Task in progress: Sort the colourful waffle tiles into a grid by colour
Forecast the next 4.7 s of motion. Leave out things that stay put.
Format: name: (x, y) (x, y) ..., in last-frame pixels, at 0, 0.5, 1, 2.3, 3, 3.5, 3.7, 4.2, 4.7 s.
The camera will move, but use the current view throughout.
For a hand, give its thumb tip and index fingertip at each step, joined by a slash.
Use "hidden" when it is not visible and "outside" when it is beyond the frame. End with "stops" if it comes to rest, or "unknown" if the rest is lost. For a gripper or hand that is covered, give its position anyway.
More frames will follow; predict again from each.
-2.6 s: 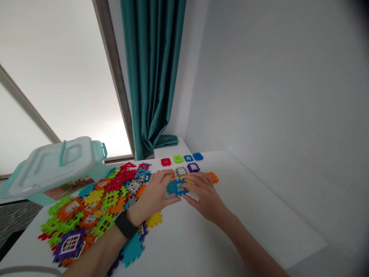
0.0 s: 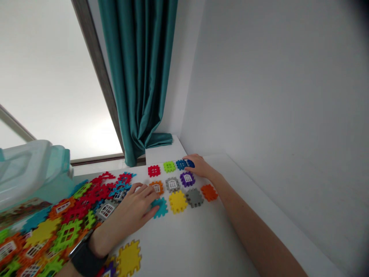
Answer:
light blue triangular tile: (119, 189) (119, 189) hidden (118, 189) (88, 242) (85, 251) (88, 249) (92, 246) (87, 250)
left hand: (157, 205)/(160, 201) (155, 205)/(158, 201) (125, 204)/(128, 201) (87, 230)/(94, 226) (77, 251)/(80, 242) (83, 256)/(84, 251) (81, 255)/(81, 252) (83, 256)/(83, 245) (82, 259)/(84, 246)
right hand: (186, 168)/(183, 160) (178, 171)/(174, 165) (152, 193)/(147, 188) (127, 192)/(121, 190) (107, 244)/(97, 248) (108, 252)/(91, 259) (112, 248)/(100, 246) (114, 244)/(109, 244) (110, 250)/(107, 248)

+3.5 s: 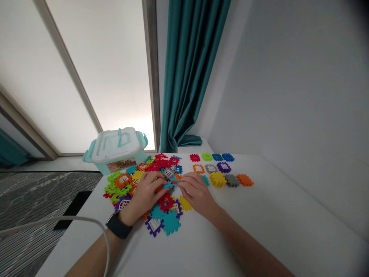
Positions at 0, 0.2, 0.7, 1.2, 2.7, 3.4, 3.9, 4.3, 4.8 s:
light blue triangular tile: (171, 183) (172, 183) (173, 183) (172, 183) (172, 193) (173, 184) (176, 186) (178, 188) (178, 188)
left hand: (166, 188)/(166, 187) (166, 188)/(164, 187) (166, 189)/(165, 184) (167, 189)/(167, 183) (167, 188)/(167, 193) (167, 189)/(167, 185) (169, 192)/(170, 187) (171, 194)/(171, 189) (172, 195)/(171, 189)

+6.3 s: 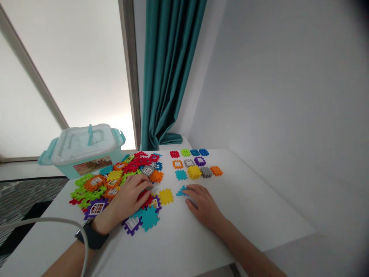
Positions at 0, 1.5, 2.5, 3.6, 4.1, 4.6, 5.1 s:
grey tile with white window: (148, 171) (148, 171) (147, 171) (147, 178) (147, 181) (150, 186) (151, 183)
left hand: (149, 191)/(152, 189) (145, 188)/(149, 186) (136, 179)/(138, 180) (142, 184)/(143, 175) (140, 184)/(144, 175) (143, 188)/(148, 179) (146, 192)/(146, 179)
right hand: (189, 200)/(182, 194) (182, 197)/(176, 195) (149, 177)/(152, 171) (149, 185)/(150, 175) (153, 189)/(151, 173) (155, 193)/(151, 177) (155, 192)/(153, 176)

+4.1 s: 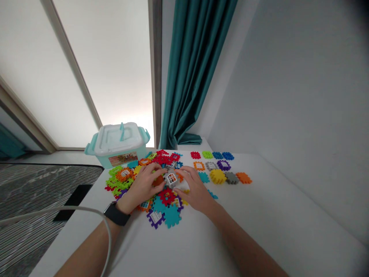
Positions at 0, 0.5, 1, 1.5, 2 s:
left hand: (163, 181)/(168, 173) (166, 185)/(171, 177) (169, 190)/(170, 177) (168, 186)/(168, 173) (168, 187)/(170, 174)
right hand: (176, 188)/(174, 172) (177, 192)/(175, 176) (177, 191)/(176, 175) (182, 184)/(180, 174) (183, 185)/(180, 175)

